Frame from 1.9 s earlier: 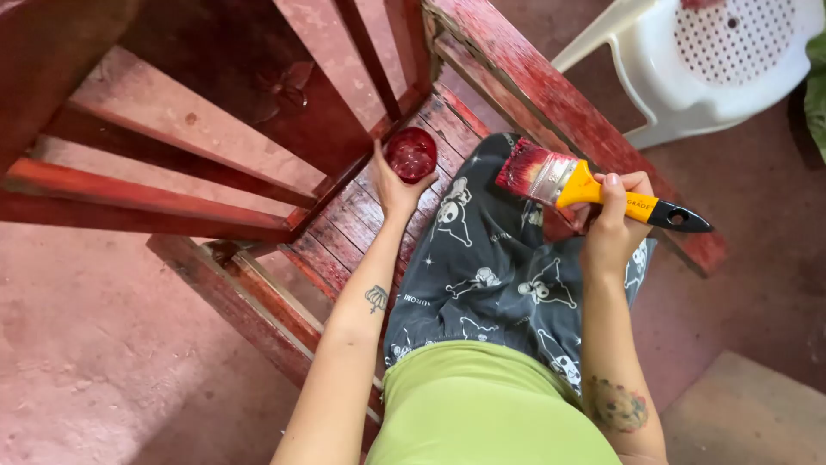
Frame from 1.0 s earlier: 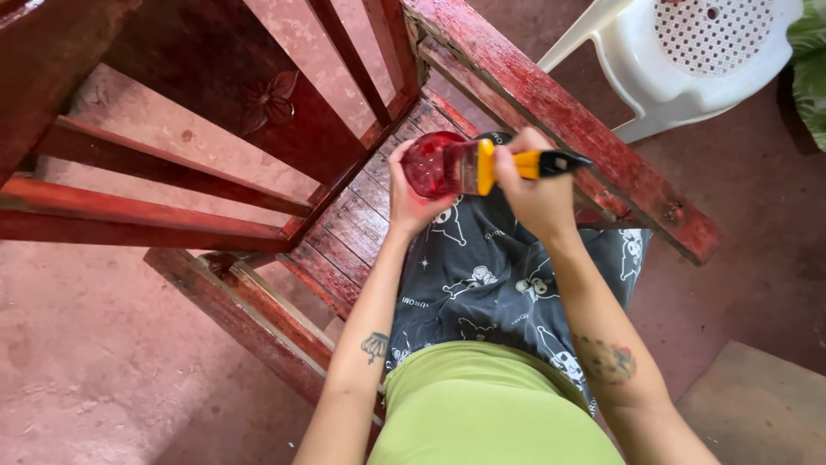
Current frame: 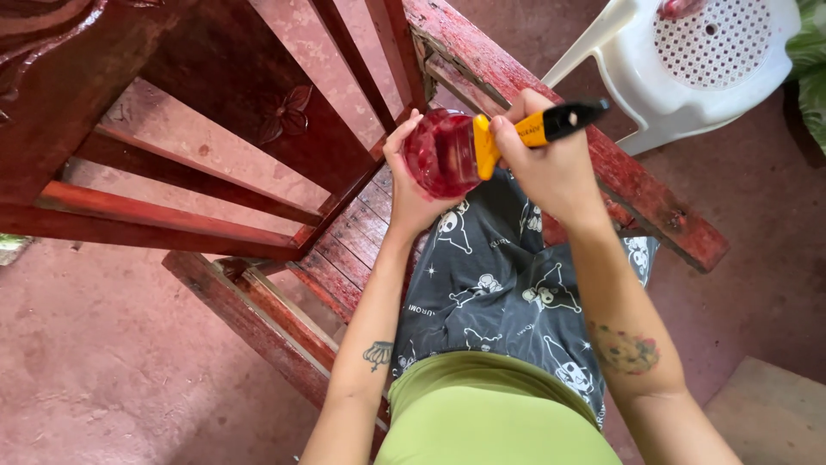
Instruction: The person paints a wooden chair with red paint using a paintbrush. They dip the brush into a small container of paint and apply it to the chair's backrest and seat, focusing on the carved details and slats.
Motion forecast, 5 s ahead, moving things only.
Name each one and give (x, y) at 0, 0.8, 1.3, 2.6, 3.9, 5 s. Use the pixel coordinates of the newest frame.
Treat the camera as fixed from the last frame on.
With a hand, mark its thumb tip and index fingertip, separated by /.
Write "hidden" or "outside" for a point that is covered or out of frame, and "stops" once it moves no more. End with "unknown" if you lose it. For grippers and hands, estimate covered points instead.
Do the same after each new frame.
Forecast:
paintbrush with yellow and black handle: (501, 142) (505, 160) (442, 142) (238, 47) (250, 81) (234, 39)
small round cup of red paint: (440, 154) (390, 184) (386, 200) stops
left hand: (476, 188)/(412, 121) (420, 208)/(369, 173) (415, 232)/(343, 221) (436, 258)/(360, 248) (436, 257)/(359, 246) (435, 254)/(358, 241)
right hand: (495, 122)/(507, 134) (524, 144)/(515, 149) (449, 143)/(438, 139) (245, 52)/(214, 33) (242, 71)/(228, 66) (232, 35)/(213, 25)

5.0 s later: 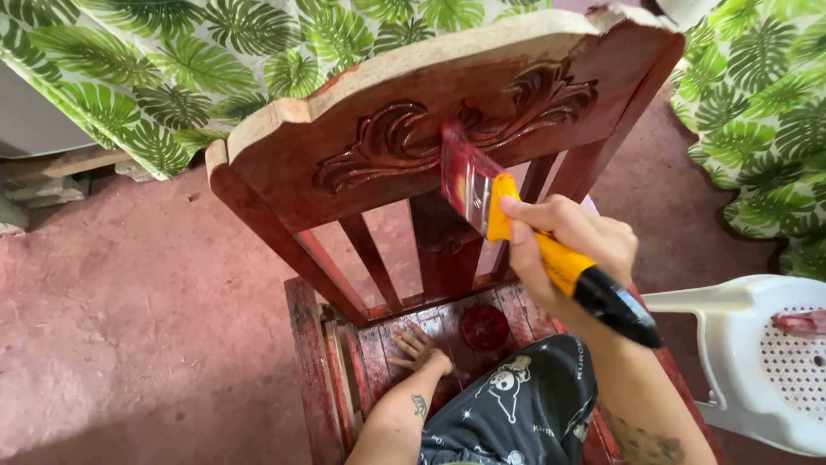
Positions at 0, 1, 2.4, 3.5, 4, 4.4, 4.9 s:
paintbrush with yellow and black handle: (519, 222) (562, 215) (477, 241) (517, 221) (543, 182) (566, 174) (529, 186)
left hand: (466, 375)/(406, 322) (469, 375)/(407, 325) (466, 369)/(406, 321) (451, 363)/(406, 321) (458, 365)/(407, 320) (452, 362)/(407, 319) (445, 357)/(406, 317)
right hand: (517, 218)/(513, 209) (562, 201)/(559, 196) (483, 265)/(465, 238) (500, 230)/(508, 223) (526, 159)/(517, 165) (570, 146)/(553, 155) (514, 163)/(514, 168)

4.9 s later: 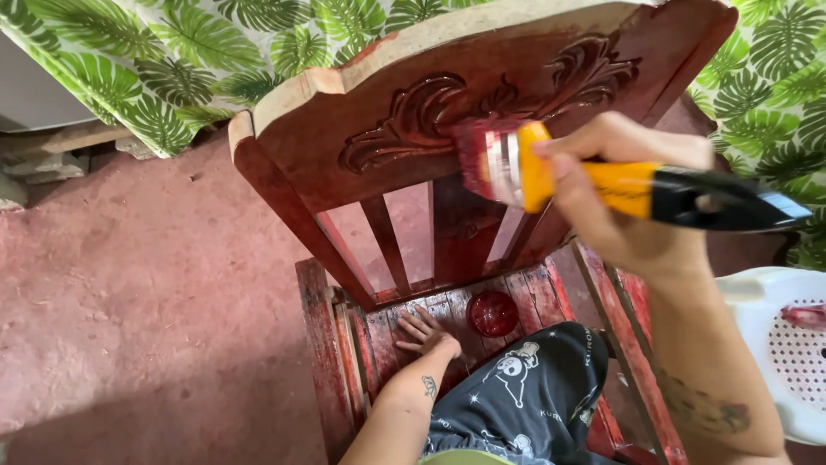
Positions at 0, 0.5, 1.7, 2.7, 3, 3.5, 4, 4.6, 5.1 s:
paintbrush with yellow and black handle: (574, 174) (565, 216) (544, 226) (607, 200) (568, 210) (557, 243) (611, 213) (568, 202) (509, 234)
left hand: (452, 347)/(414, 306) (459, 357)/(414, 311) (457, 350)/(415, 308) (473, 361)/(416, 311) (464, 355)/(415, 311) (472, 363)/(414, 309) (461, 355)/(413, 312) (470, 360)/(411, 309) (463, 352)/(413, 310)
right hand: (561, 150)/(558, 155) (562, 203)/(555, 190) (541, 238)/(536, 224) (583, 175)/(587, 186) (554, 200)/(558, 204) (551, 231)/(547, 233) (618, 193)/(603, 214) (578, 183)/(568, 203) (494, 233)/(511, 244)

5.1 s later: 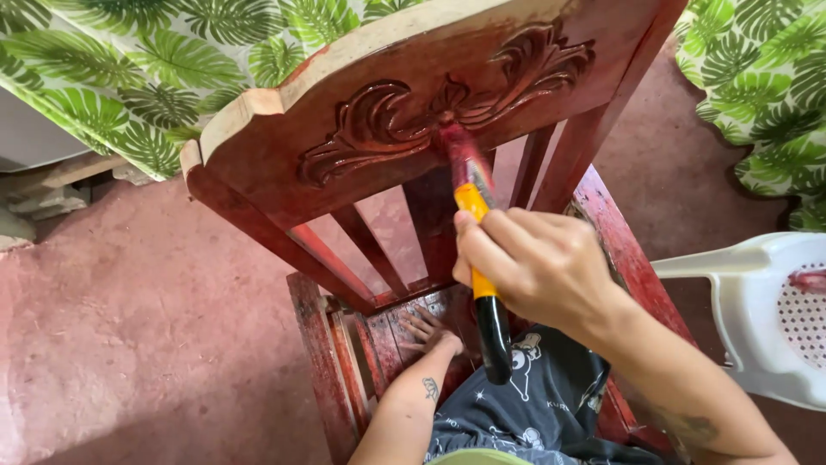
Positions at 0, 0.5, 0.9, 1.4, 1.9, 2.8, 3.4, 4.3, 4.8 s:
paintbrush with yellow and black handle: (476, 230) (495, 242) (550, 209) (559, 177) (522, 229) (550, 216) (563, 167) (553, 196) (549, 161)
right hand: (462, 231)/(479, 240) (475, 254)/(486, 240) (546, 200)/(541, 195) (561, 148)/(556, 172) (516, 222)/(523, 232) (550, 203)/(549, 206) (563, 146)/(566, 160) (553, 177)/(550, 172) (541, 151)/(551, 159)

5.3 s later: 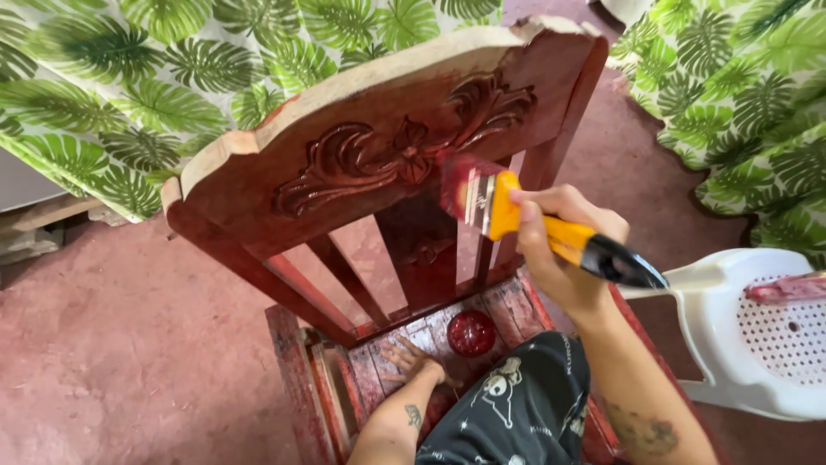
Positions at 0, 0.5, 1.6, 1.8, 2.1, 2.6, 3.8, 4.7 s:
paintbrush with yellow and black handle: (527, 216) (492, 238) (347, 309) (454, 274) (419, 305) (379, 290) (665, 424) outside
small round cup of red paint: (471, 333) (471, 333) (471, 333) (471, 333) hidden hidden (509, 331) outside
left hand: (465, 379)/(399, 333) (459, 374)/(396, 330) (452, 352)/(391, 320) (462, 371)/(395, 327) (464, 371)/(396, 327) (459, 354)/(399, 328) (493, 347)/(467, 299) (766, 375)/(787, 316)
right hand: (527, 205)/(524, 204) (490, 228)/(487, 223) (361, 312)/(360, 300) (433, 274)/(446, 278) (433, 274)/(453, 297) (381, 275)/(387, 291) (665, 427)/(654, 412) outside

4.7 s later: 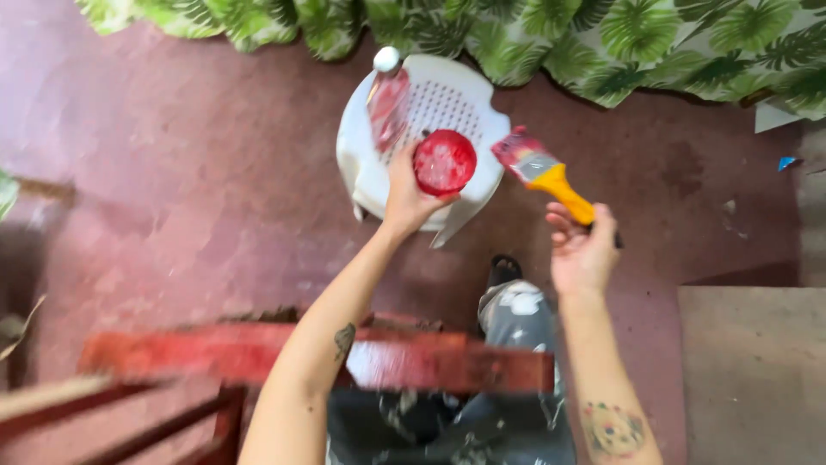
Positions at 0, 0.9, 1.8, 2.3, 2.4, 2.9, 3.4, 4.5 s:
paintbrush with yellow and black handle: (555, 185) (508, 37) stops
small round cup of red paint: (444, 161) (459, 121) stops
clear glass bottle of red liquid: (387, 107) (387, 107) (394, 97) (373, 122) (368, 128) (342, 89) (379, 100) (402, 100)
small silver bottle cap: (387, 59) (387, 59) (455, 70) (532, 107) (525, 118) (488, 149) (488, 168) (503, 173)
left hand: (460, 201)/(422, 141) (404, 141)/(357, 113) (395, 112)/(410, 60) (384, 127)/(414, 107) (380, 134)/(392, 107) (378, 126)/(389, 114) (411, 138)/(412, 108) (444, 147)/(435, 112)
right hand: (601, 206)/(577, 201) (539, 120)/(559, 104) (451, 45)/(451, 24) (526, 95)/(525, 62) (524, 101)/(523, 68) (487, 131)/(495, 102) (487, 145)/(500, 127) (501, 148)/(516, 143)

